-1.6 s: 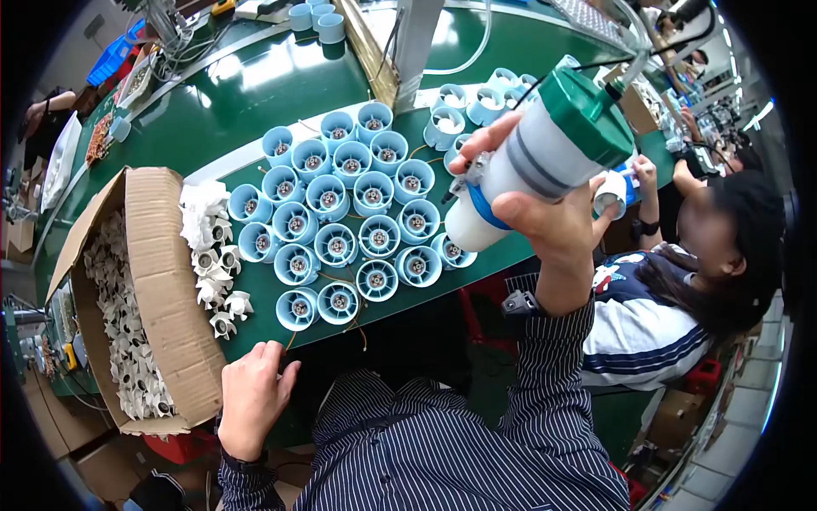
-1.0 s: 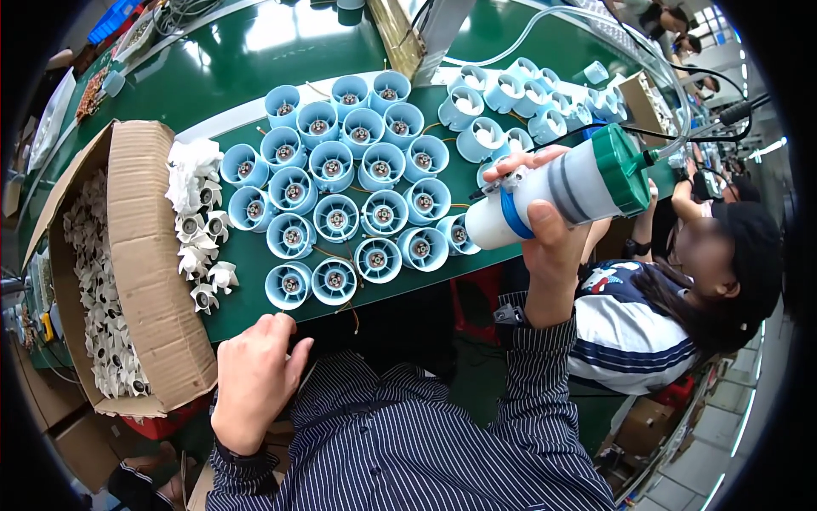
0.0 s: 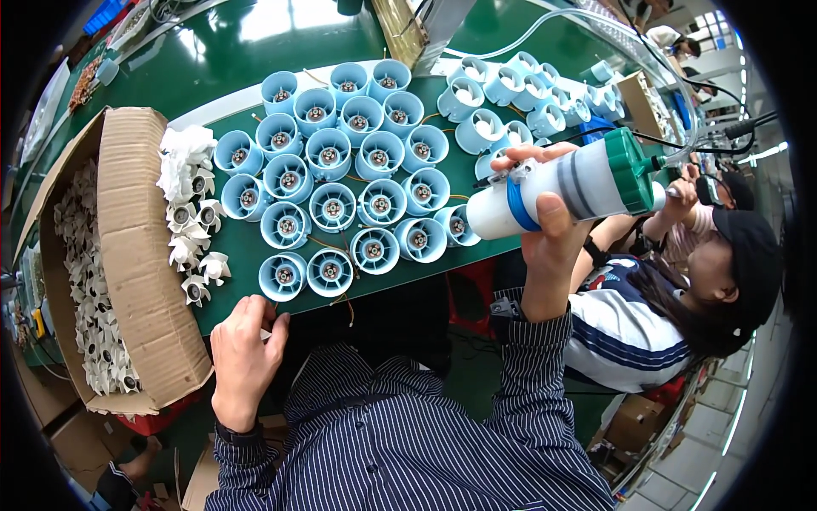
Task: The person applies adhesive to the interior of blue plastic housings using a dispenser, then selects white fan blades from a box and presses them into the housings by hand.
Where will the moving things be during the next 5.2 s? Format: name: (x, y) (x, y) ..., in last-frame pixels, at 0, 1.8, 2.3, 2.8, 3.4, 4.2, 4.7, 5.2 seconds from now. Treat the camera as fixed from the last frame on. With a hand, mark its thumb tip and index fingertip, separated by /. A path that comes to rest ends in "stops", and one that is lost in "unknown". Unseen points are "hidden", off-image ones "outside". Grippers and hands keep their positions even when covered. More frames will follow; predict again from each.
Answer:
white adhesive dispenser with green cap: (563, 189) (546, 179) (522, 204) (527, 208) (467, 216) (479, 209) (471, 160) (474, 161)
right hand: (541, 198)/(543, 148) (511, 193)/(536, 127) (482, 228)/(503, 160) (494, 231)/(515, 161) (428, 254)/(452, 165) (448, 237)/(475, 152) (436, 177)/(459, 113) (435, 174)/(467, 112)

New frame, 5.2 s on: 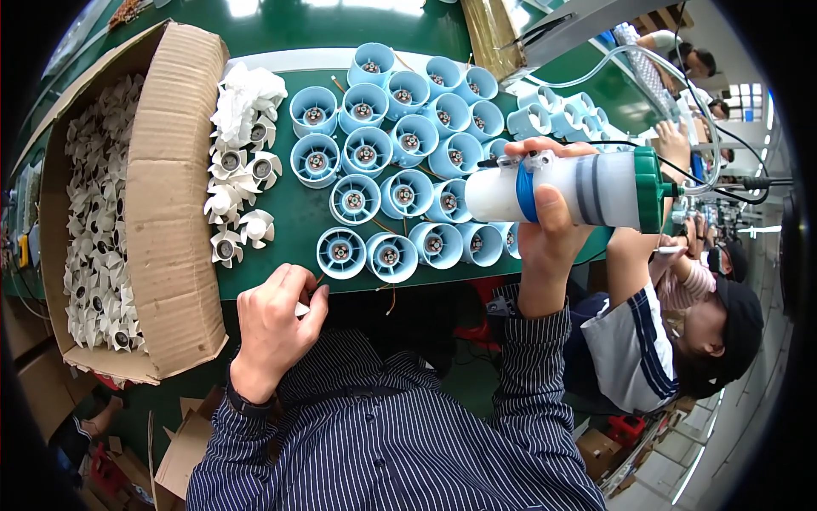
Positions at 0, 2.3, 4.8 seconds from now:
white adhesive dispenser with green cap: (566, 190) (503, 239) (468, 163)
right hand: (536, 193)/(564, 146) (474, 285)/(500, 187) (437, 174)/(468, 104)

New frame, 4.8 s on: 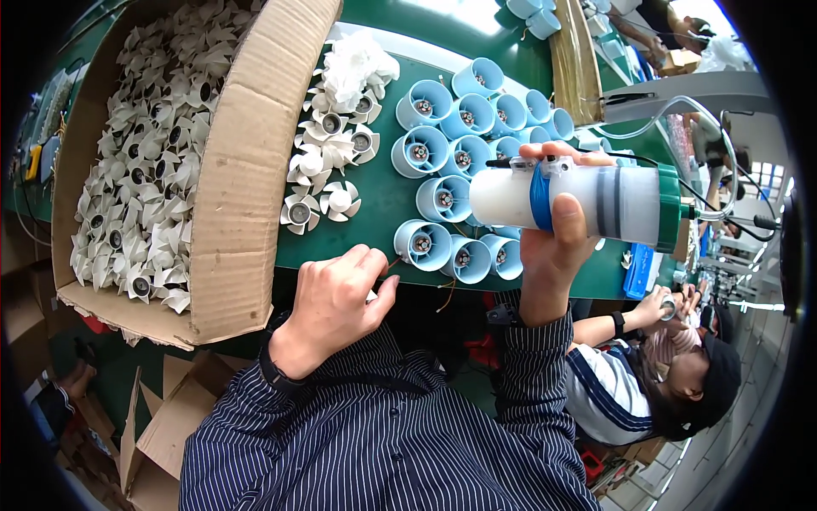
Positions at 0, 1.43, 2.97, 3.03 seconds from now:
white adhesive dispenser with green cap: (576, 201) (642, 197) (636, 190) (640, 197)
right hand: (559, 204)/(580, 152) (622, 183)/(641, 168) (616, 177)/(634, 158) (623, 183)/(641, 164)

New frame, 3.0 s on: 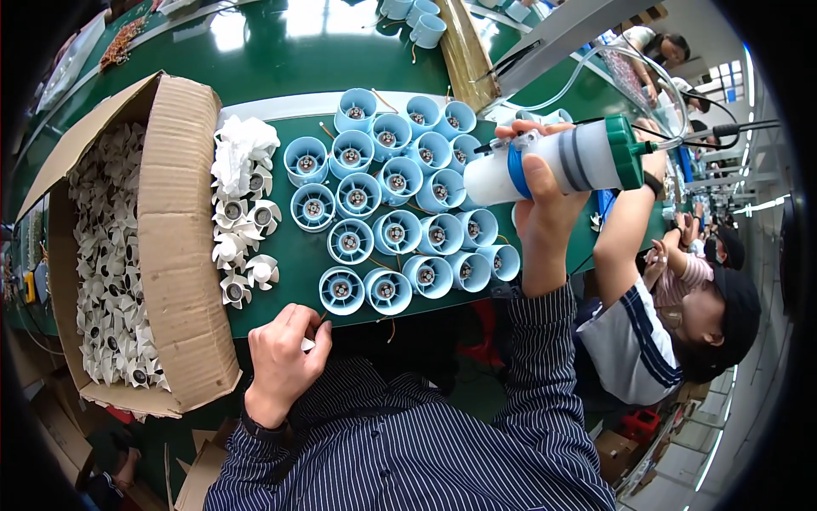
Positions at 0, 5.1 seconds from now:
white adhesive dispenser with green cap: (555, 162) (509, 67)
right hand: (525, 157)/(547, 125) (465, 63)/(490, 41)

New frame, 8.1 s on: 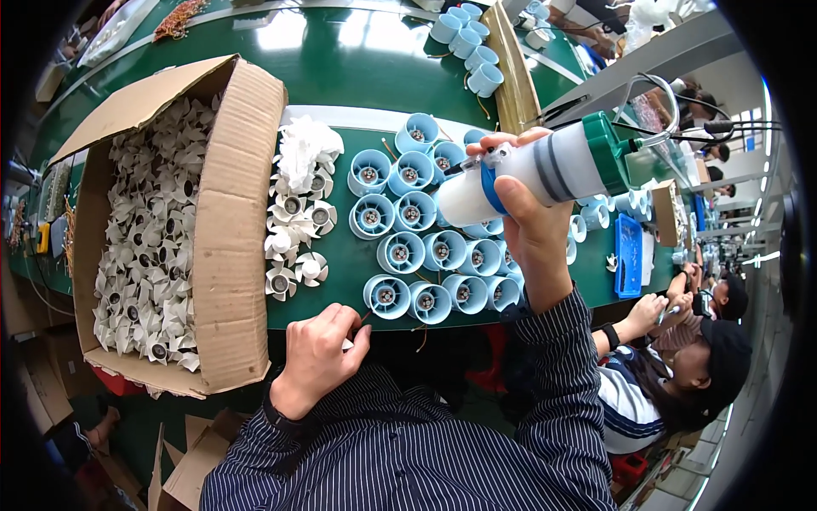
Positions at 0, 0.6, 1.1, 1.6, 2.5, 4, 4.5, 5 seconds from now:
white adhesive dispenser with green cap: (534, 172) (501, 169) (515, 168) (460, 161) (468, 159) (496, 109) (494, 123) (495, 123)
right hand: (494, 182)/(514, 137) (459, 181)/(481, 138) (472, 179)/(496, 130) (412, 180)/(436, 129) (422, 172)/(448, 124) (457, 109)/(480, 75) (455, 124)/(478, 94) (457, 124)/(479, 96)

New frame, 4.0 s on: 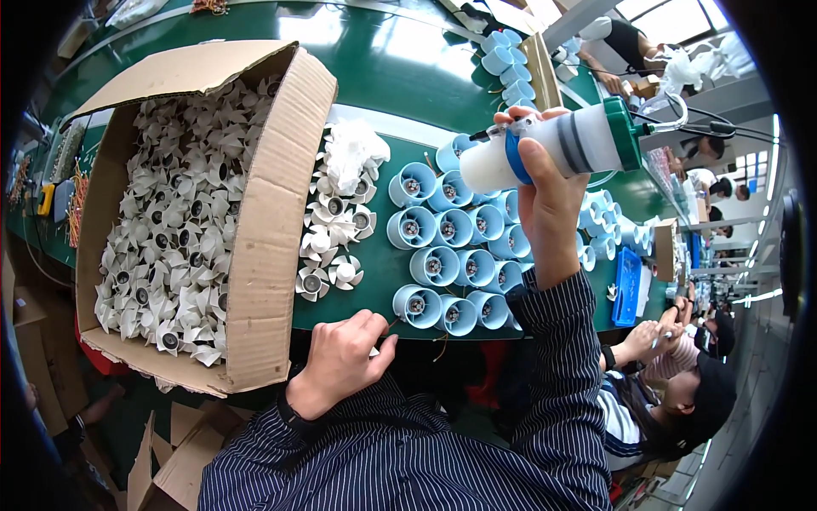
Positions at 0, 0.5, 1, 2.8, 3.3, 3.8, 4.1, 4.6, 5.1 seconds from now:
white adhesive dispenser with green cap: (550, 148) (542, 158) (541, 158) (567, 132) (544, 119) (544, 120) (576, 131) (589, 154) (655, 225)
right hand: (519, 142)/(538, 113) (508, 154)/(529, 129) (510, 154)/(530, 130) (538, 120)/(556, 103) (510, 110)/(529, 93) (511, 109)/(531, 93) (547, 117)/(565, 102) (568, 142)/(583, 128) (653, 214)/(667, 203)

